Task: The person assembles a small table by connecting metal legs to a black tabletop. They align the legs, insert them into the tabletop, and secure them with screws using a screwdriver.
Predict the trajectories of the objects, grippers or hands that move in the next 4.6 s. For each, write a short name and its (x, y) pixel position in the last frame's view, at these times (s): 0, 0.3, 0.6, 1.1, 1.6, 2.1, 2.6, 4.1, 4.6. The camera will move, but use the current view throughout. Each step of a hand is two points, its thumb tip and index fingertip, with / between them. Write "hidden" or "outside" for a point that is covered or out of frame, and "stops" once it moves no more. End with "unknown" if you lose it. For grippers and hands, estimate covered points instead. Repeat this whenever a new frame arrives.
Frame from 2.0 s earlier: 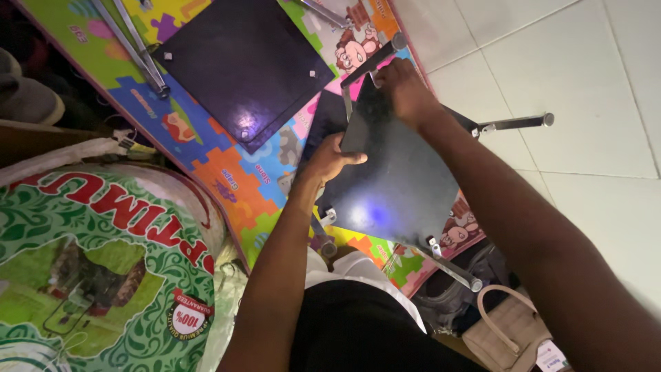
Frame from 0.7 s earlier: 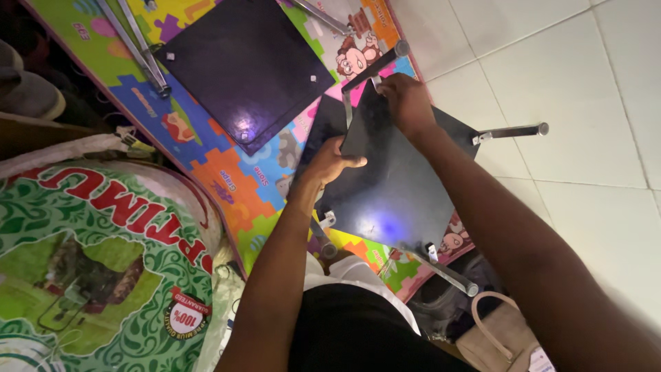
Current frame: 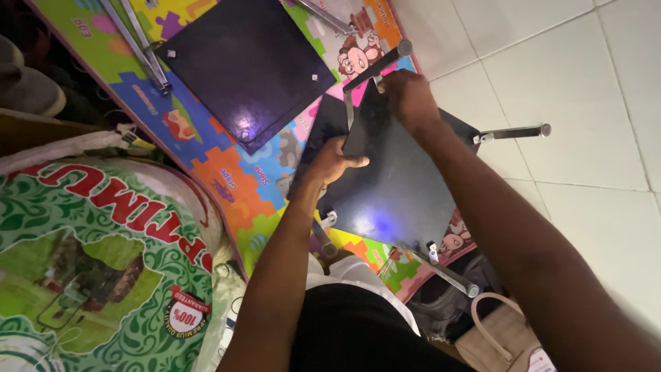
right hand: (388, 88)/(383, 88) (385, 87)/(384, 87) (382, 86)/(385, 86) (381, 86)/(387, 89) (378, 86)/(381, 88) (375, 80)/(387, 85) (400, 75)/(398, 84) (376, 83)/(382, 76) (376, 89)/(386, 84)

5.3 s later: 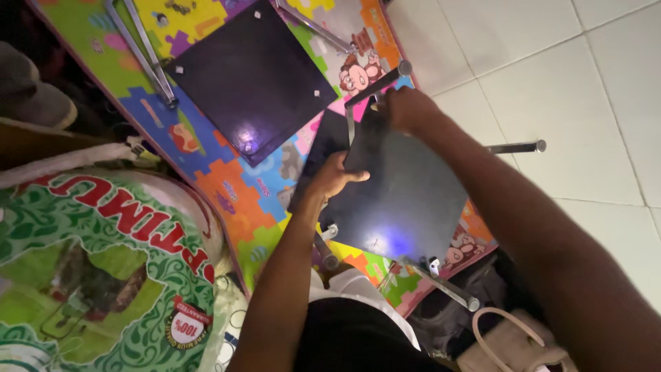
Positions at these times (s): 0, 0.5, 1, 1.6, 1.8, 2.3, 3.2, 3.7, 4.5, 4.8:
black table with chrome legs: (401, 190) (399, 190) (398, 192) (398, 189) (397, 189) (400, 187) (418, 186) (419, 182) (407, 171) (409, 171)
left hand: (366, 178)/(367, 160) (367, 178)/(367, 163) (367, 178)/(368, 161) (367, 178)/(368, 162) (367, 178)/(367, 162) (367, 179)/(367, 164) (372, 179)/(366, 170) (431, 262)/(424, 260) (420, 260)/(411, 255) (424, 262)/(415, 256)
right hand: (382, 106)/(389, 107) (384, 112)/(386, 104) (377, 102)/(387, 109) (391, 115)/(388, 106) (381, 111)/(386, 108) (433, 150)/(440, 164) (456, 225)/(445, 244) (464, 225)/(445, 233) stops

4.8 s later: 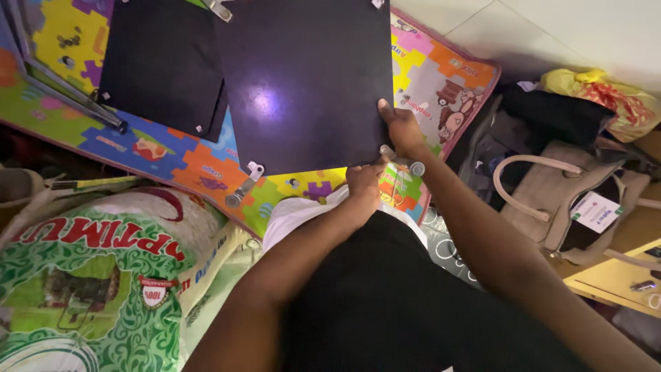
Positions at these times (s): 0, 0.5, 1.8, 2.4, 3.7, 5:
black table with chrome legs: (310, 82) (313, 86) (313, 87) (313, 114) stops
left hand: (389, 159)/(378, 158) (389, 158)/(386, 154) (389, 149)/(388, 151) (385, 153)/(383, 149) (379, 145)/(381, 148) (377, 145)/(381, 145)
right hand: (383, 103)/(381, 121) (383, 103)/(383, 125) (400, 150)/(401, 146) (413, 168)/(400, 155) (405, 165)/(395, 161) (403, 178)/(400, 169)

